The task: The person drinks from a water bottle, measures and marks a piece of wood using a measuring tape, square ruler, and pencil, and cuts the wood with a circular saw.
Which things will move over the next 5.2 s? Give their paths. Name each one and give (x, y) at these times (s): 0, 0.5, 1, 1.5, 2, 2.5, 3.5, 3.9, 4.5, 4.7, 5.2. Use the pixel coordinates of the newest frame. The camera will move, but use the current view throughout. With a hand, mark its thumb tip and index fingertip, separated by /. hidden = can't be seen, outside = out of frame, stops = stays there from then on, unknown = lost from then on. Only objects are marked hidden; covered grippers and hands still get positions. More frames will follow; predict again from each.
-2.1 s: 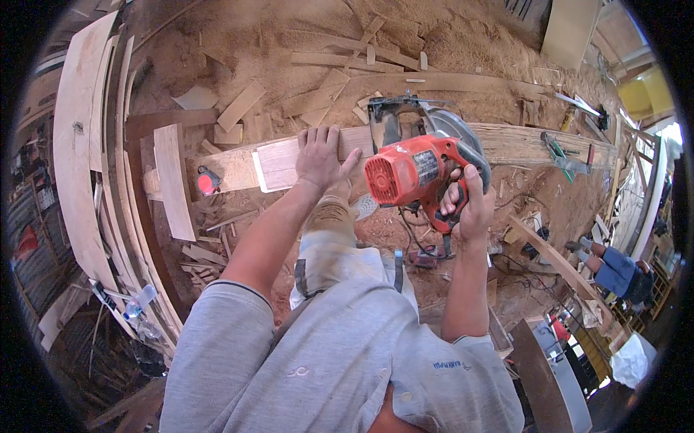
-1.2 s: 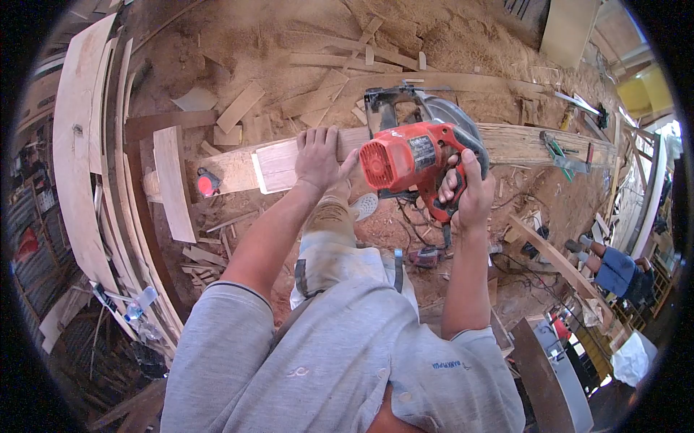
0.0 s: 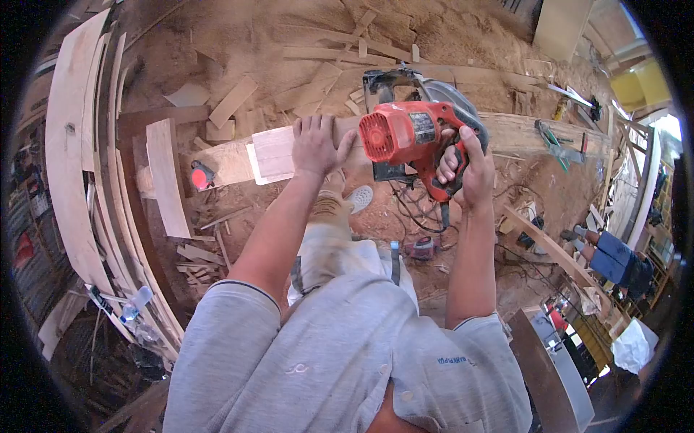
red circular saw: (421, 128) (423, 152) (425, 172) (424, 145) (423, 105) (502, 120) (531, 147) (525, 140) (531, 147) stops
short wooden board: (309, 147) (310, 147) (310, 145) (309, 145) (312, 147) (338, 140) (345, 141) (350, 195) (307, 203) (281, 176) (267, 153)
left hand: (353, 134)/(331, 119) (353, 133)/(331, 118) (353, 131)/(331, 117) (353, 134)/(331, 116) (352, 134)/(334, 117) (355, 133)/(333, 118) (352, 172)/(343, 116) (396, 299)/(399, 182) (319, 343)/(382, 179) (267, 305)/(361, 163) (240, 279)/(309, 135)
right hand: (467, 128)/(446, 133) (467, 154)/(447, 160) (464, 181)/(447, 182) (470, 151)/(450, 154) (468, 98)/(448, 105) (515, 134)/(506, 127) (497, 165)/(498, 149) (472, 178)/(494, 152) (462, 202)/(501, 170) (457, 201)/(498, 172) (412, 189)/(422, 165)

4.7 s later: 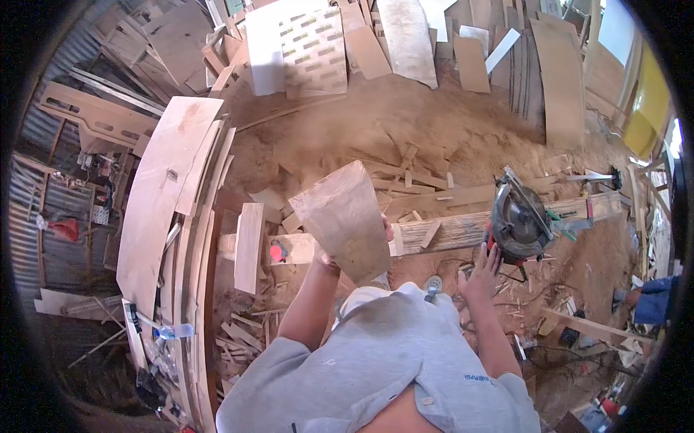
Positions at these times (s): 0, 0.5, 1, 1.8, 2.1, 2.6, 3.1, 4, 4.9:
short wooden board: (344, 221) (340, 215) (342, 215) (364, 225) (366, 246) (354, 244) (355, 244) (366, 243) (366, 243)
dark marking pencil: hidden hidden hidden hidden hidden hidden hidden (581, 182) (365, 245)
small wood offcut: (430, 234) (430, 234) (419, 226) (396, 211) (381, 220) hidden hidden hidden hidden
left hand: (326, 263)/(376, 210) (315, 254)/(358, 203) (334, 232)/(350, 201) (333, 215)/(325, 210) (324, 245)/(323, 246) (322, 254)/(318, 258) (320, 255)/(310, 260) (356, 301)/(348, 305) (281, 252)/(274, 240)
right hand: (463, 273)/(488, 244) (429, 268)/(436, 250) (413, 230)/(420, 210) (388, 218)/(397, 224) (374, 229)/(388, 229) (369, 225)/(375, 220) (581, 223)/(580, 219) (578, 185)/(580, 179) (355, 247)/(360, 242)

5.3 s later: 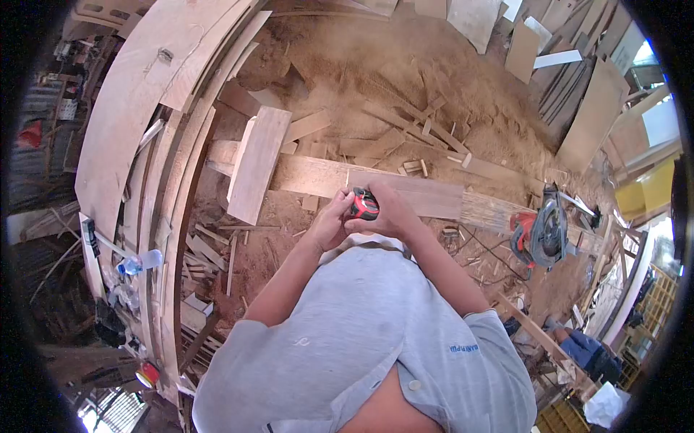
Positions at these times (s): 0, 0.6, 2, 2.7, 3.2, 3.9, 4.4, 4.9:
red and black tape measure: (363, 206) (461, 207) (474, 217) hidden hidden hidden (471, 216) (479, 221)
dark marking pencil: hidden hidden (500, 224) (469, 215) (470, 214) (470, 215) (482, 199) (525, 237)
left hand: (351, 193)/(359, 193) (346, 192)/(342, 195) (443, 200)/(438, 179) (443, 202)/(437, 179) (443, 201)/(438, 179) (444, 201)/(437, 179) (445, 202)/(441, 181) (445, 233)/(455, 224)
right hand: (353, 224)/(368, 194) (455, 220)/(465, 198) (493, 208)/(484, 207) (463, 213)/(460, 209) (464, 213)/(460, 210) (465, 211)/(462, 208) (464, 221)/(475, 206) (474, 223)/(483, 213)

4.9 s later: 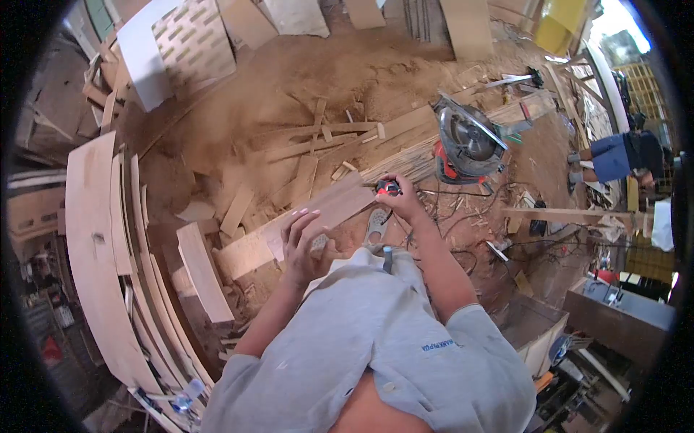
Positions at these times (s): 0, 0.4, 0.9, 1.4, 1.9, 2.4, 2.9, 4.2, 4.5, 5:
red and black tape measure: (388, 188) (399, 173) stops
metal square ruler with red handle: (520, 124) (520, 124) (520, 124) (522, 124) (533, 125) (519, 129) (340, 198) (347, 202) stops
dark marking pencil: (441, 166) (495, 166) (553, 168) (540, 173) (526, 179) (509, 185) hidden (399, 210) (387, 206) (355, 187)
left hand: (329, 239)/(324, 227) (336, 230)/(333, 218) (348, 224)/(328, 192) (369, 233)/(348, 211) (361, 234)/(344, 217) (329, 213)/(312, 191) (315, 190)/(304, 180) (324, 188)/(313, 178) stops
right hand: (379, 197)/(384, 180) (392, 177)/(403, 161) (546, 151)/(541, 149) (502, 126)/(514, 135) (522, 126)/(525, 134) (494, 178)/(500, 181) (357, 232)/(362, 221) (390, 197)/(387, 197) (377, 192)/(374, 190) (350, 185)/(346, 178)

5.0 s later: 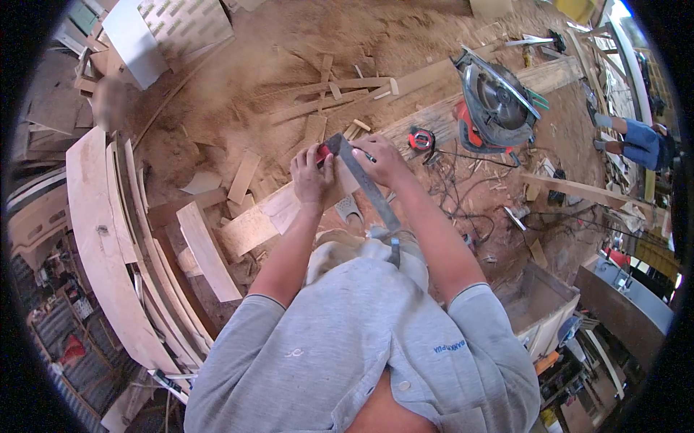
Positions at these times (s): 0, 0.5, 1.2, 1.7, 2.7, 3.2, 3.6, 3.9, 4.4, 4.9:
red and black tape measure: (421, 141) (421, 141) (421, 141) (421, 141) (421, 141) (421, 141) (421, 141) (418, 140) (370, 185) (383, 154)
metal square ruler with red handle: (358, 171) (358, 170) (358, 167) (572, 104) (544, 95) (538, 95) stops
dark marking pencil: (365, 155) (358, 141) (387, 204) (546, 198) hidden hidden (587, 130) (509, 136) (348, 164) (375, 138)
left hand: (331, 156)/(317, 145) (331, 156)/(316, 144) (331, 156)/(316, 144) (330, 158)/(313, 147) (367, 188)/(340, 171) (363, 192)/(338, 173) (354, 193)/(335, 177) (350, 190)/(338, 182) (348, 199)/(346, 189) (276, 228)/(275, 227)
right hand: (359, 152)/(354, 145) (354, 146)/(361, 148) (379, 204)/(384, 198) (527, 161)/(543, 173) (525, 103)/(529, 109) (516, 105)/(515, 109) (584, 113)/(578, 103) (418, 153)/(421, 133) (362, 200)/(355, 178) (365, 168)/(365, 151)

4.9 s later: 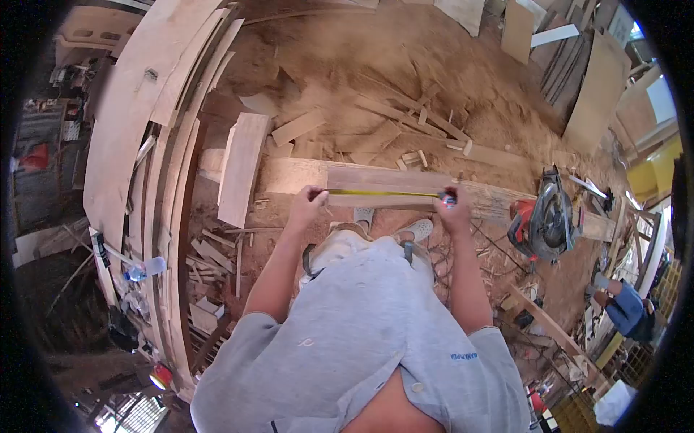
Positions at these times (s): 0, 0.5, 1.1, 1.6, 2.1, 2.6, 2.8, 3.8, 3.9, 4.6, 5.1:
red and black tape measure: (448, 198) (467, 200) (463, 198) (473, 204) (447, 208) (460, 202) (458, 202) (466, 199) stops
dark marking pencil: (462, 185) (483, 182) (483, 182) (501, 196) (470, 190) (477, 185) (473, 182) (462, 207) stops
left hand: (329, 193)/(326, 192) (330, 189)/(328, 189) (322, 180)/(319, 176) (389, 204)/(388, 194) (390, 212)/(387, 206) (335, 192)/(326, 188) (379, 194)/(372, 175) (427, 192)/(426, 187) stops
right hand: (436, 200)/(445, 188) (462, 200)/(472, 190) (462, 200)/(473, 189) (478, 207)/(488, 201) (451, 216)/(458, 199) (457, 208)/(464, 194) (454, 206)/(461, 192) (456, 201)/(451, 197) stops

